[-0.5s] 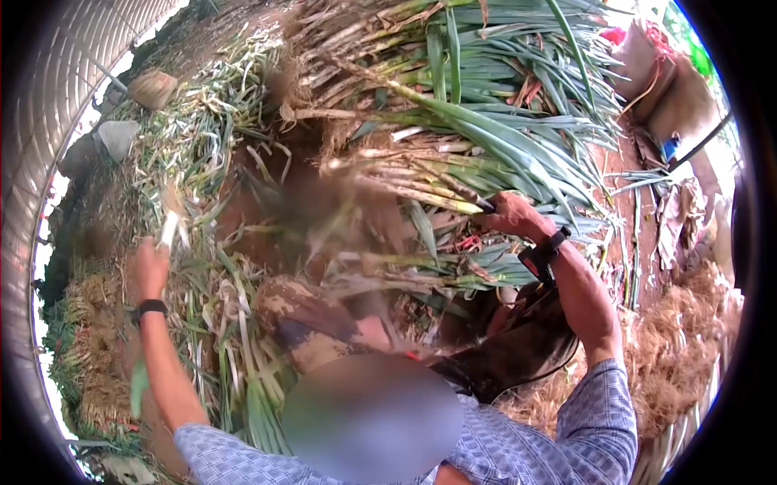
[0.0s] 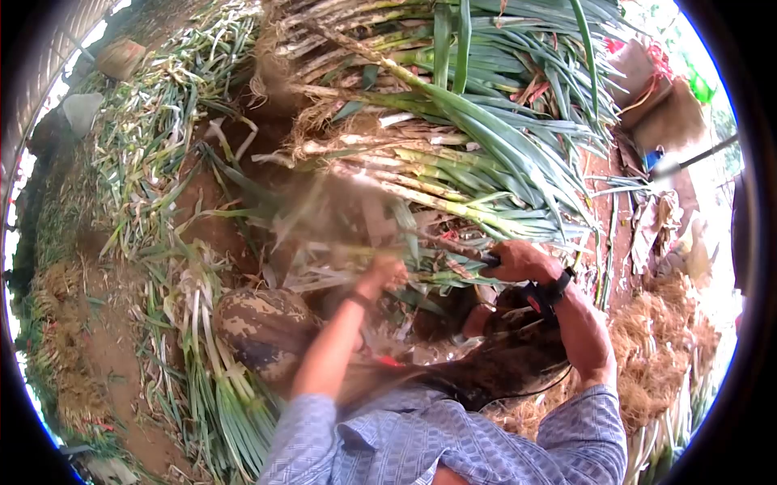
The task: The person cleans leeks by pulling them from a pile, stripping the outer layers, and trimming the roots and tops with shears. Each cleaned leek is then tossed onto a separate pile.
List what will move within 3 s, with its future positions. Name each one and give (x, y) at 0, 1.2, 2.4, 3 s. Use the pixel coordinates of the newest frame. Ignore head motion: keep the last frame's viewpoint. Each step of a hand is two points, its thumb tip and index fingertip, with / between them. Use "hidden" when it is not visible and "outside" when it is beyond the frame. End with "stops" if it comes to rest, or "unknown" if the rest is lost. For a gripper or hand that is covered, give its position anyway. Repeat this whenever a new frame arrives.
black-handled shears: (464, 251) (473, 277) (464, 274) (441, 286)
untrimmed leek with roots: (415, 278) (420, 275) (419, 263) (358, 262)
left hand: (401, 262)/(404, 266) (395, 265)/(399, 274) (384, 259)/(388, 259) (302, 240)/(325, 238)
right hand: (484, 273)/(496, 266) (484, 286)/(497, 287) (476, 283)/(487, 280) (454, 295)/(464, 285)

